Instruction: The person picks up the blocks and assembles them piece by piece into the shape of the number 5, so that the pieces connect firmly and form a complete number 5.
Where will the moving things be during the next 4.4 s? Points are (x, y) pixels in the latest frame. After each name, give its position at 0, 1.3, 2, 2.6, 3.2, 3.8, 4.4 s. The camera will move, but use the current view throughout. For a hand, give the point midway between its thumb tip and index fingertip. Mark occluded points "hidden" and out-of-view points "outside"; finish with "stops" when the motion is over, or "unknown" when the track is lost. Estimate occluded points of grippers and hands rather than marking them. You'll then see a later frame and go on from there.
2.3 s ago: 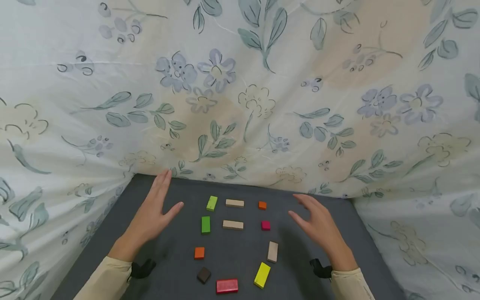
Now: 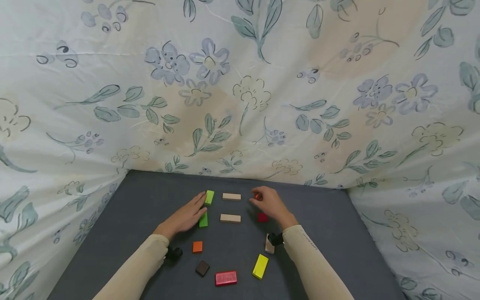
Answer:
light green block: (209, 197) (210, 197) (221, 194) (221, 195) (221, 195) (221, 195) (221, 191)
left hand: (208, 203) (212, 205) (224, 205) stops
right hand: (252, 197) (237, 197) stops

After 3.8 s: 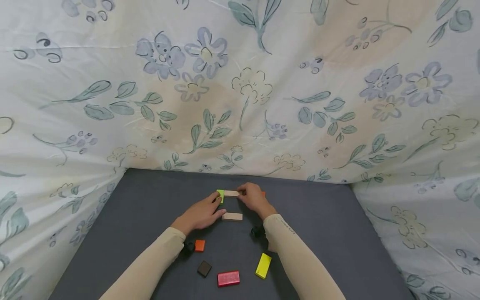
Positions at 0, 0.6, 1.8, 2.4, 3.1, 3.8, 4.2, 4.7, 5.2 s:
orange cube: (262, 192) (262, 192) (262, 192) (262, 192) (262, 192) (259, 191) (259, 191) (257, 191) (252, 191)
left hand: (225, 206) (227, 204) (229, 203) (231, 198) stops
right hand: (238, 193) (238, 192) (237, 192) (238, 190) (258, 182) (261, 192) (261, 192) (258, 191) (253, 191)

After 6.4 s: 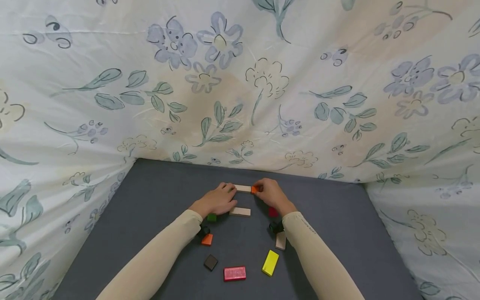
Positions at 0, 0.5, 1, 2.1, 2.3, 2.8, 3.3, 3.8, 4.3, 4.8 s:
green block: (211, 217) (211, 217) (211, 217) (211, 217) (211, 217) (211, 217) (211, 217) (209, 215) (218, 214) (223, 211)
left hand: (239, 196) (238, 195) (238, 194) (222, 192) (215, 199) (209, 217) (210, 217) (211, 219) (216, 217) (222, 215)
right hand: (255, 191) (255, 190) (254, 191) (255, 187) (258, 186) (253, 202) (246, 214) (245, 215) (248, 214) (249, 214)

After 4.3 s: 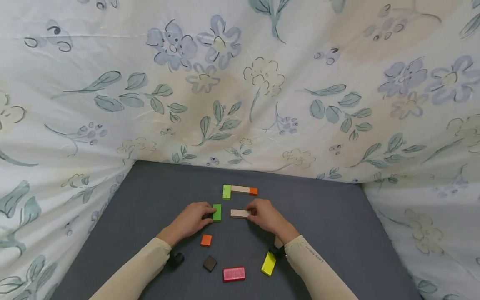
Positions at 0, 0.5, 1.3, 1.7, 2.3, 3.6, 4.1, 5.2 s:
green block: (217, 212) (222, 211) (226, 207) (226, 206) (227, 206) (227, 205) (226, 199) (226, 199)
left hand: (215, 218) (221, 216) (224, 213) (225, 212) (226, 211) (227, 212) (232, 221) (233, 218)

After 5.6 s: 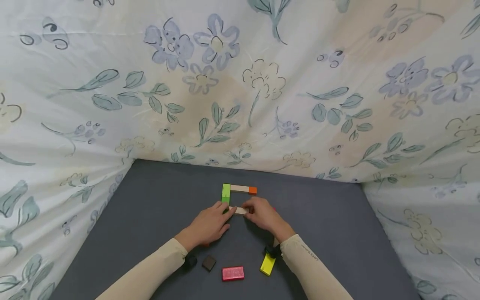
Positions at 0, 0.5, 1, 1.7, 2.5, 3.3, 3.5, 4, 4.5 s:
magenta cube: hidden hidden (272, 212) (271, 212) (271, 211) (264, 210) (263, 211) (259, 211) (254, 212)
right hand: (244, 213) (245, 211) (272, 203) (272, 214) (272, 212) (265, 212) (264, 213) (260, 213) (256, 215)

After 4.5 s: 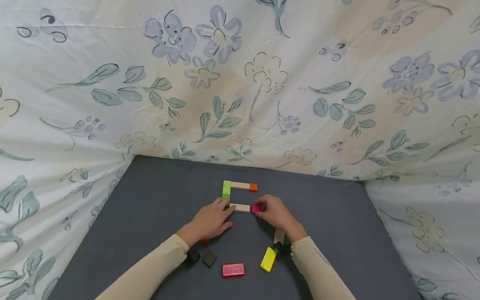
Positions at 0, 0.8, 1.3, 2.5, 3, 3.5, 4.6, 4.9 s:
wide wooden block: (279, 236) (279, 236) (279, 236) (279, 236) (279, 236) (280, 234) (265, 223) (261, 223)
right hand: (257, 211) (255, 211) (255, 210) (294, 225) (285, 237) (283, 238) (268, 227) (265, 227)

